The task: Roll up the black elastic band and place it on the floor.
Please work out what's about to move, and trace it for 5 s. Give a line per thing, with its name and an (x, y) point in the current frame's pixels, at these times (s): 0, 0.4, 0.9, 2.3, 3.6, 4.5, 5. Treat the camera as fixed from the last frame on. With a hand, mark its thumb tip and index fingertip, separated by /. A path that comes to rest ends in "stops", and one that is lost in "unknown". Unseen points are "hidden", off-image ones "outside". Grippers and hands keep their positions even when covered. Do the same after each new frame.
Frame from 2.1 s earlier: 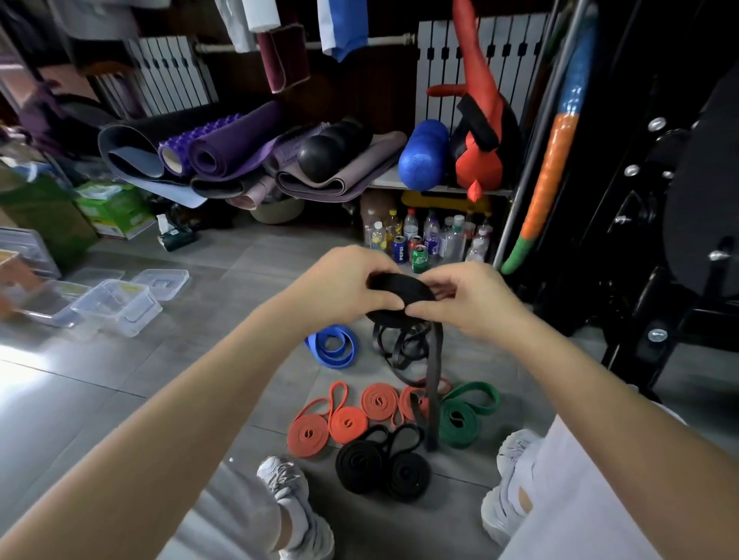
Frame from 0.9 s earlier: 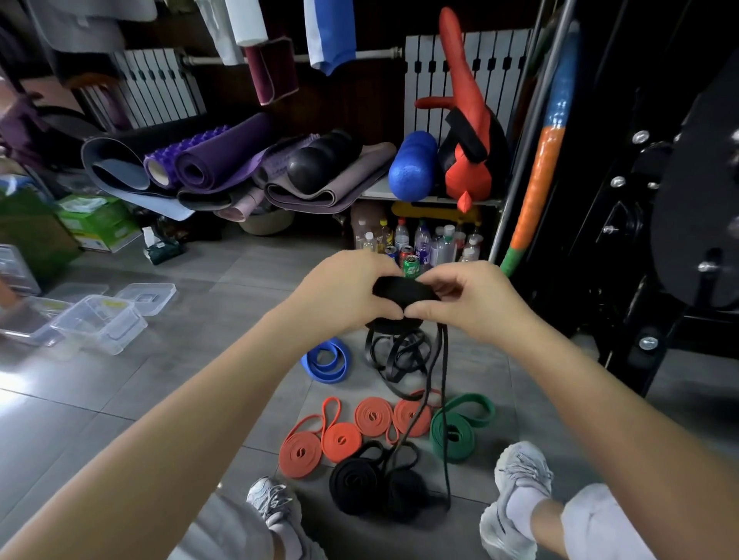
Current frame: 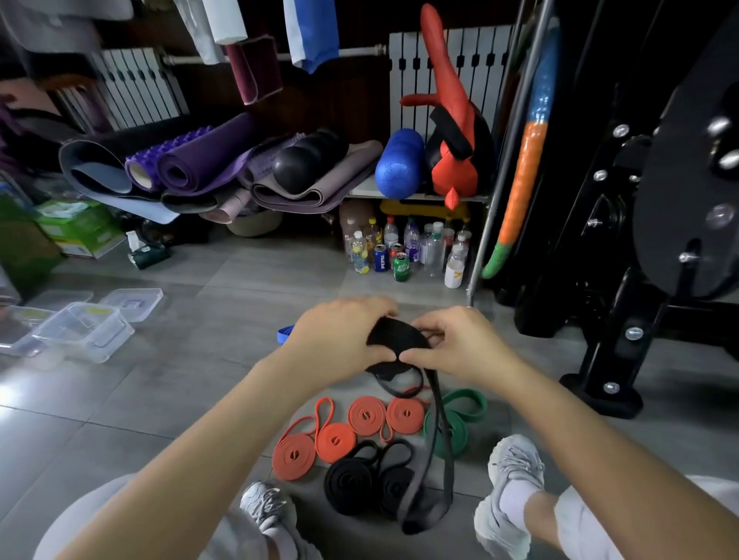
black elastic band: (396, 343) (397, 326) (393, 306) (394, 325) (399, 351) (391, 322) (395, 368)
left hand: (393, 345)/(396, 306) (388, 328)/(389, 302) (377, 311)/(377, 297) (373, 334)/(375, 315) (396, 350)/(402, 311) (366, 335)/(368, 313) (385, 364)/(404, 305)
right hand: (400, 355)/(394, 337) (408, 345)/(405, 321) (415, 333)/(416, 304) (420, 343)/(418, 318) (399, 349)/(388, 331) (429, 336)/(428, 290) (399, 356)/(385, 322)

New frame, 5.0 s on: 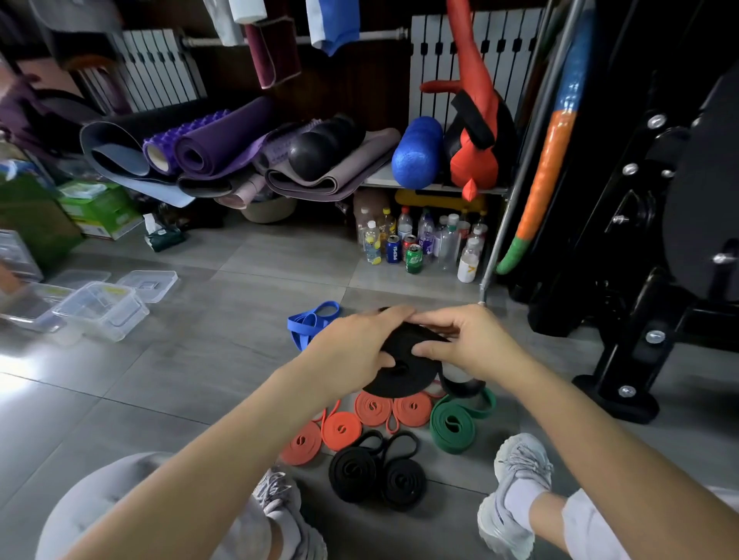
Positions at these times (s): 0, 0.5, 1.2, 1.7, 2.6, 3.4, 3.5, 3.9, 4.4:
black elastic band: (406, 360) (406, 345) (424, 366) (453, 461) (447, 487) (440, 477) (449, 484) stops
left hand: (395, 356)/(418, 297) (386, 342)/(398, 295) (410, 369)/(405, 335) (406, 438)/(403, 437) (390, 486)/(390, 466) (390, 507)/(393, 487) (397, 472)/(392, 468) (374, 378)/(374, 382) (395, 342)/(387, 323)
right hand: (411, 349)/(398, 313) (439, 334)/(437, 311) (431, 362)/(445, 339) (454, 450)/(476, 449) (447, 478)/(468, 451) (437, 471)/(442, 458) (433, 447)/(436, 436) (414, 392)/(411, 378) (400, 330)/(396, 325)

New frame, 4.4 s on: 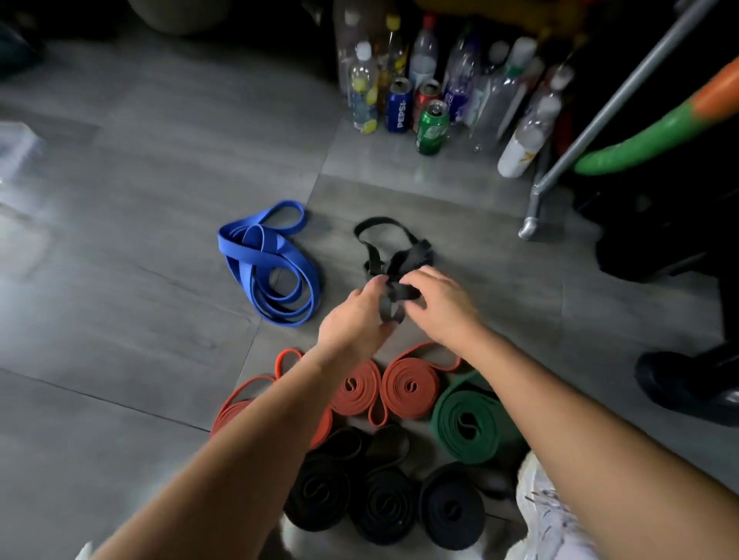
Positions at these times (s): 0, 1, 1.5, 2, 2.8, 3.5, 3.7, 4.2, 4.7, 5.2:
black elastic band: (395, 271) hidden hidden hidden outside hidden hidden hidden hidden hidden

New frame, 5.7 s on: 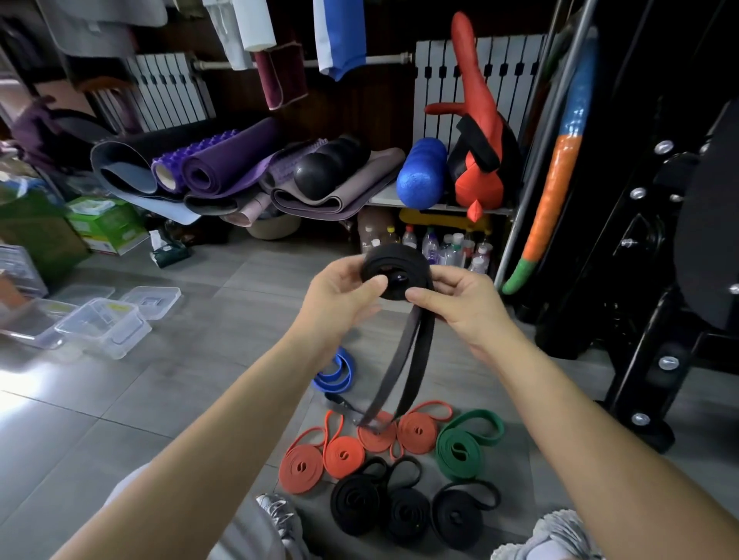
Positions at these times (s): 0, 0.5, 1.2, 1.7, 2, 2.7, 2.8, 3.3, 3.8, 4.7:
black elastic band: (396, 271) (382, 278) (370, 205) (391, 282) (393, 303) (401, 313) (401, 318) (407, 346) (396, 338) (407, 361)
left hand: (384, 279)/(380, 257) (375, 283)/(381, 262) (359, 209)/(368, 195) (384, 282)/(384, 265) (380, 299)/(384, 282) (386, 313)/(388, 292) (386, 320)/(388, 298) (402, 354)/(393, 302) (390, 341)/(391, 316) (401, 360)/(403, 340)
right hand: (406, 296)/(407, 272) (391, 309)/(388, 284) (396, 239)/(382, 233) (402, 295)/(401, 275) (406, 316)/(401, 296) (423, 340)/(426, 316) (426, 341)/(428, 317) (416, 361)/(414, 341) (415, 369)/(413, 340) (411, 370)/(412, 356)

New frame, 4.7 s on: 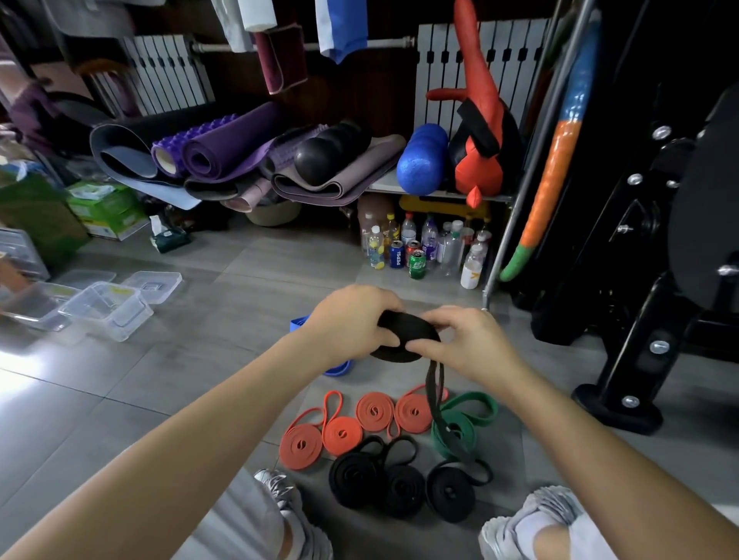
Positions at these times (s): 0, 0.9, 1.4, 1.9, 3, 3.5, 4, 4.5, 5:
black elastic band: (404, 335) (400, 346) (412, 347) (421, 315) (421, 309) (425, 314) (418, 332) (411, 345) (402, 321)
left hand: (398, 333)/(401, 315) (400, 329)/(406, 318) (404, 339)/(410, 322) (399, 320)/(402, 304) (396, 305)/(400, 285) (412, 298)/(417, 276) (414, 313)/(418, 299) (417, 336)/(418, 322) (385, 303)/(392, 289)
right hand: (407, 343)/(409, 331) (411, 355)/(412, 335) (417, 356)/(416, 339) (444, 338)/(444, 312) (450, 348)/(450, 316) (452, 335)/(452, 311) (445, 341)/(440, 319) (428, 352)/(425, 331) (442, 339)/(441, 315)

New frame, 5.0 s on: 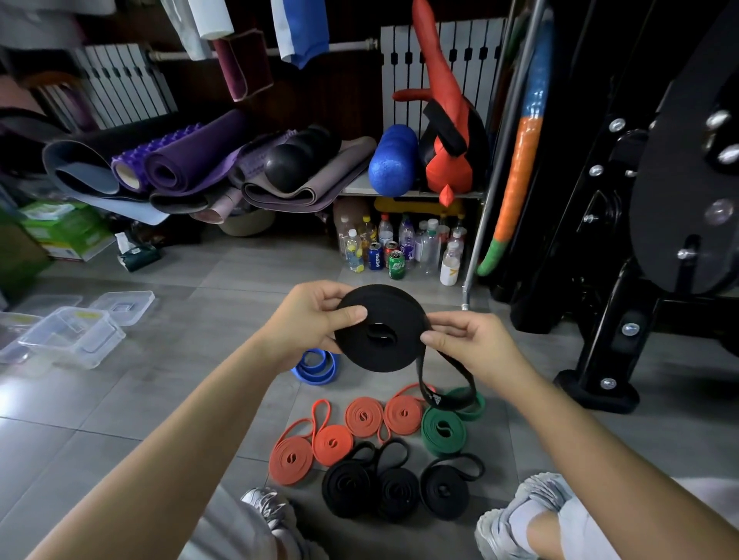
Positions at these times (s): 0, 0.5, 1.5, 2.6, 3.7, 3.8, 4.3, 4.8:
black elastic band: (381, 328) (386, 363) (385, 335) (383, 358) (363, 375) (362, 380) (363, 380) (357, 376)
blue elastic band: (314, 366) (314, 366) (314, 366) (314, 366) (314, 366) (314, 366) (314, 366) (306, 333)
left hand: (362, 311)/(369, 297) (390, 360)/(388, 311) (360, 325)/(362, 291) (343, 387)/(339, 379) (349, 384)/(343, 372) (349, 390)/(341, 378) (347, 390)/(342, 382) (328, 385)/(326, 380)
right hand: (422, 342)/(419, 319) (404, 355)/(397, 325) (413, 340)/(425, 324) (386, 354)/(397, 350) (365, 374)/(381, 370) (364, 380)/(382, 376) (365, 378)/(386, 379) (358, 364)/(365, 360)

